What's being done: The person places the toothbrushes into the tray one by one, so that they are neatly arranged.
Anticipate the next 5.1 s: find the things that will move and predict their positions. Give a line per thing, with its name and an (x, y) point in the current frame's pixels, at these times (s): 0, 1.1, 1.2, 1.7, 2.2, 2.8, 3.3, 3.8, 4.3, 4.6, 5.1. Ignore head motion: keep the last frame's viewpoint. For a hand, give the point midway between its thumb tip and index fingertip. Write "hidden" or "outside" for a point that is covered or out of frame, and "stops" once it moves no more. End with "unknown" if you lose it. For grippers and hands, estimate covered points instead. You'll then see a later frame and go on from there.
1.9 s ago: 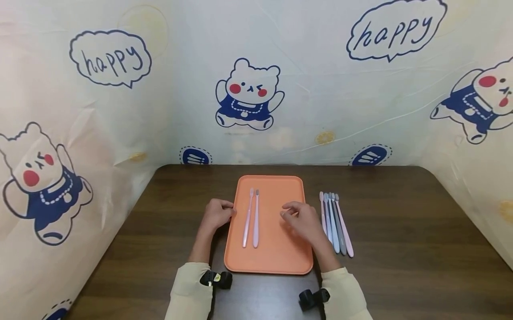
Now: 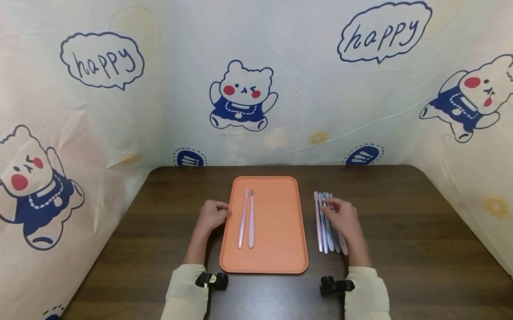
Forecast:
pale pink toothbrush: (338, 224) (338, 223) (338, 222) (342, 223) (342, 224) (345, 222) (343, 219) (339, 216) (331, 215) (328, 214) (322, 213)
right hand: (317, 205) (334, 220) (334, 220) (335, 222) (334, 226) (337, 224) (336, 219) (332, 215) (325, 215) (321, 213) (316, 211)

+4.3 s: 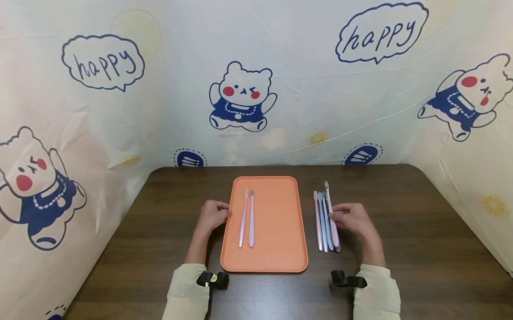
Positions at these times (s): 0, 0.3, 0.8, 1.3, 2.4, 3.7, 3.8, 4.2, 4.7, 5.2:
pale pink toothbrush: (331, 214) (328, 213) (322, 212) (318, 211) (304, 209) (291, 208) (290, 208) (286, 210) (278, 214) (271, 216)
right hand: (324, 214) (321, 213) (315, 211) (310, 209) (297, 207) (285, 207) (284, 207) (280, 209) (271, 212) (264, 214)

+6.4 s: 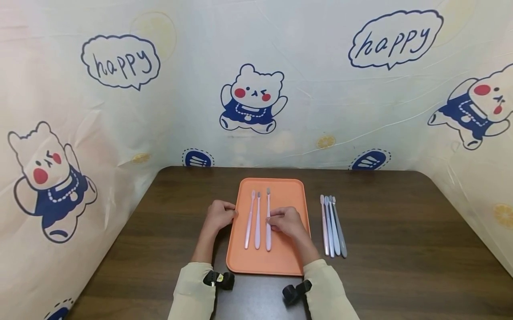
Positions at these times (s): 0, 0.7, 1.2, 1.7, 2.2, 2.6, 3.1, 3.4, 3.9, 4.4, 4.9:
right hand: (260, 218) (258, 220) (258, 220) (260, 218) (267, 217) (274, 216) (278, 217) (282, 216) (296, 211) (314, 211) (330, 215)

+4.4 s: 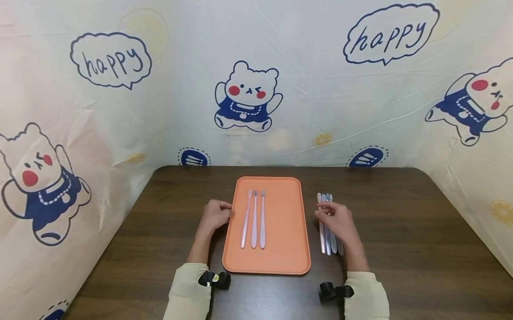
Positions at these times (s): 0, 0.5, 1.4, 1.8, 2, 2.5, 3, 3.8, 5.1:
gray toothbrush: (336, 225) (336, 225) (336, 225) (336, 223) (337, 222) (339, 222) (338, 217) (327, 213) (305, 213)
right hand: (310, 209) (326, 214) (332, 227) (332, 225) (333, 226) (334, 226) (332, 221) (320, 218) (298, 216)

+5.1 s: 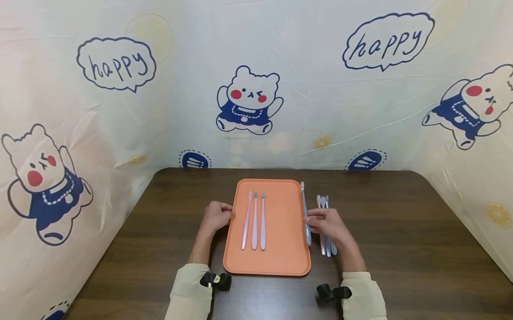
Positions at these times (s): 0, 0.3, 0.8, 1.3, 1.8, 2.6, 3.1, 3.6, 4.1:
gray toothbrush: (305, 214) (302, 214) (297, 216) (290, 217) (282, 219) (276, 220) (272, 222) stops
right hand: (298, 218) (295, 219) (289, 219) (283, 220) (275, 221) (267, 223) (264, 224) stops

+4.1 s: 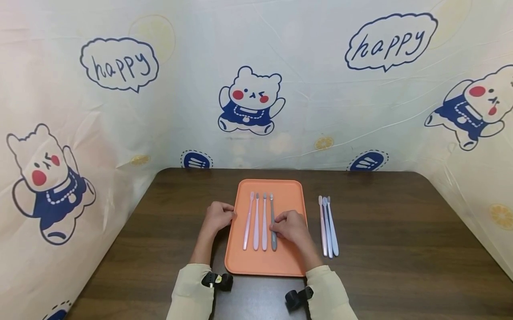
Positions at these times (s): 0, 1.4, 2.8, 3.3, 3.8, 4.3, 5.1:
right hand: (264, 227) (276, 215) (305, 214) (320, 215) (326, 222) (328, 225) (330, 228)

